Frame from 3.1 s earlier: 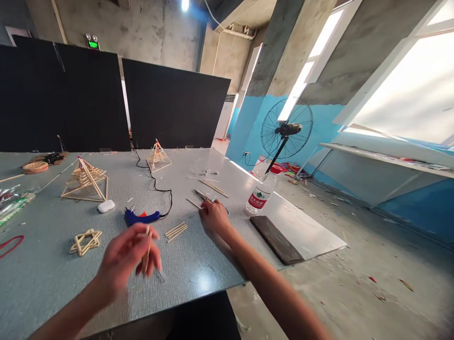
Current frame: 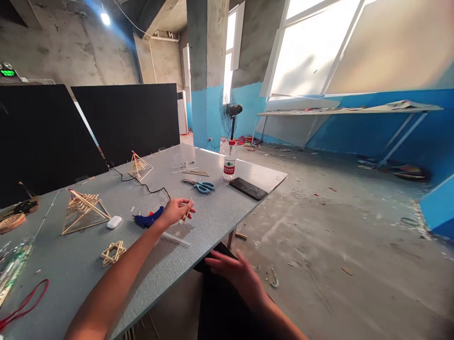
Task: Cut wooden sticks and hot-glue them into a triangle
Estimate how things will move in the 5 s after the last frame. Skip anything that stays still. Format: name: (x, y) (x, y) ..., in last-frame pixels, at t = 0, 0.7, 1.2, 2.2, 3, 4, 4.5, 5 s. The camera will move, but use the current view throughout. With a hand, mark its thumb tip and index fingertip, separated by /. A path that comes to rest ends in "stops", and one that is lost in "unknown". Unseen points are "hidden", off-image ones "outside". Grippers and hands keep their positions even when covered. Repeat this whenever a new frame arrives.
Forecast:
left hand: (193, 201)/(193, 204) (197, 217)/(195, 217) (191, 218)/(185, 208) (185, 219)/(182, 210) (185, 218)/(181, 212) (190, 208)/(190, 209) (194, 208)/(197, 211) (194, 208)/(198, 211)
right hand: (235, 250)/(210, 248) (269, 239)/(221, 229) (235, 248)/(220, 233) (197, 197)/(191, 199) (193, 199)/(186, 199) (186, 199)/(188, 203) (188, 197)/(180, 202) (186, 203)/(176, 206)

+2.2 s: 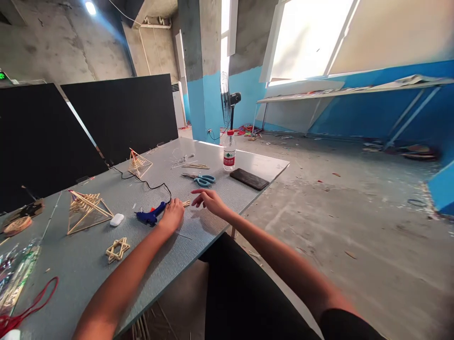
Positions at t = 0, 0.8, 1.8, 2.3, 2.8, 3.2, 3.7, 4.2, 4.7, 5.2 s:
bunch of short wooden sticks: (186, 203) (186, 205) (184, 209) (188, 212) (187, 214) (177, 197) (184, 203) (175, 200) (183, 203) (184, 201)
left hand: (186, 214)/(183, 206) (186, 213)/(182, 207) (191, 203)/(191, 204) (194, 203)/(198, 205) (195, 203)/(199, 205) (179, 188)/(182, 187) (190, 196)/(194, 201) (179, 189)/(186, 191) (187, 194)/(195, 196) (192, 198)/(197, 198)
right hand: (197, 192)/(191, 194) (193, 194)/(186, 194) (186, 194)/(188, 198) (187, 192)/(180, 198) (186, 199)/(176, 201) (184, 196)/(179, 200) (184, 206)/(186, 214) (183, 217)/(181, 199) (182, 219)/(186, 184) (183, 218)/(187, 183)

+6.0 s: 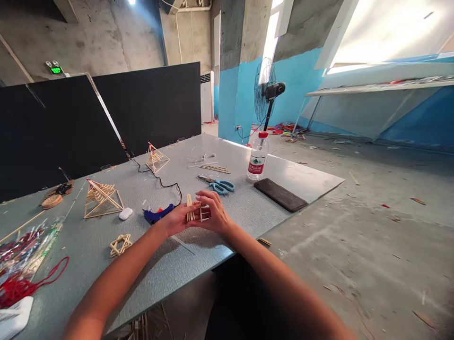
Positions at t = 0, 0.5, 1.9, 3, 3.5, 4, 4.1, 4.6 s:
bunch of short wooden sticks: (191, 208) (186, 206) (203, 217) (208, 218) (209, 217) (206, 178) (199, 178) (195, 190)
left hand: (200, 204)/(205, 206) (196, 204)/(199, 207) (211, 230)/(216, 223) unknown
right hand: (190, 225)/(195, 198) (196, 214)/(196, 188) (198, 221)/(186, 210) (203, 221)/(191, 210) (204, 222)/(192, 209) (202, 180)/(204, 177) (196, 184)/(198, 180) (197, 192)/(198, 189)

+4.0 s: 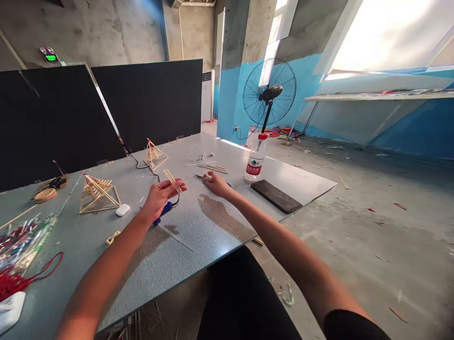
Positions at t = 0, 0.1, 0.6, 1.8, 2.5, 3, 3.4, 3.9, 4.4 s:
bunch of short wooden sticks: (205, 177) (198, 177) (193, 188) (193, 188) (201, 190) stops
short wooden stick: hidden hidden hidden (202, 224) (182, 206) (194, 224) (200, 223) (208, 224) (213, 228)
short wooden stick: hidden hidden hidden hidden (202, 225) (204, 208) (204, 200) (202, 207) (203, 213)
left hand: (182, 183)/(183, 182) (172, 176)/(174, 175) (205, 235)/(209, 230) (199, 219)/(198, 222) (188, 206)/(186, 209) (200, 228)/(192, 236) (194, 224)/(197, 219) (206, 224)/(205, 226) (209, 231)/(208, 232)
right hand: (201, 179)/(203, 176) (194, 183)/(197, 178) (195, 191)/(196, 187) (197, 189)/(196, 189) (202, 227)/(195, 221) (215, 208)/(215, 210) (209, 201)/(205, 202) (211, 205)/(208, 206) (212, 212)/(209, 213)

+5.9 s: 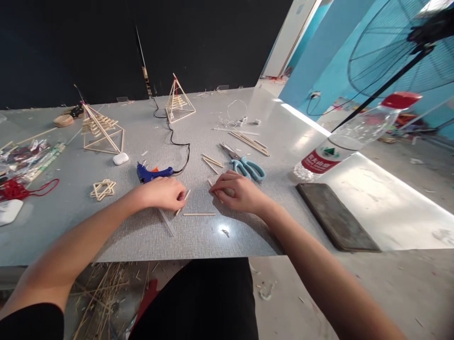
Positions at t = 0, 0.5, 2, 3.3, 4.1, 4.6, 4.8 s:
short wooden stick: (214, 190) (215, 191) (216, 191) (216, 190) (220, 201) (209, 198) (208, 197)
left hand: (183, 202)/(177, 204) (189, 200)/(182, 203) (188, 202)/(186, 204) (192, 197)/(185, 203) (190, 200)/(187, 202) (195, 200)/(188, 203) (195, 200)/(188, 203)
right hand: (220, 192)/(211, 194) (221, 192)/(211, 194) (222, 192)/(212, 194) (230, 191)/(216, 188) (217, 198)/(228, 201) (209, 197)/(216, 202) (208, 189)/(216, 191)

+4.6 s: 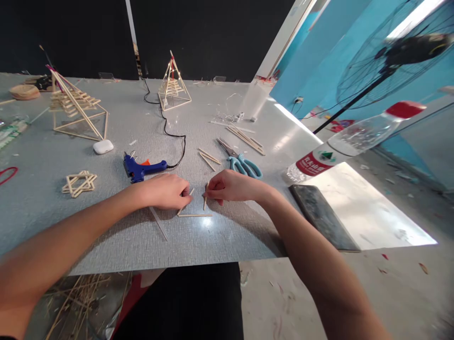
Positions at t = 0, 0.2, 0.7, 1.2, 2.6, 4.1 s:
right hand: (206, 196)/(212, 202) (204, 187)/(211, 190) (204, 190)/(207, 192) (205, 194)/(209, 197) (202, 196)/(206, 198) (202, 198)/(205, 200)

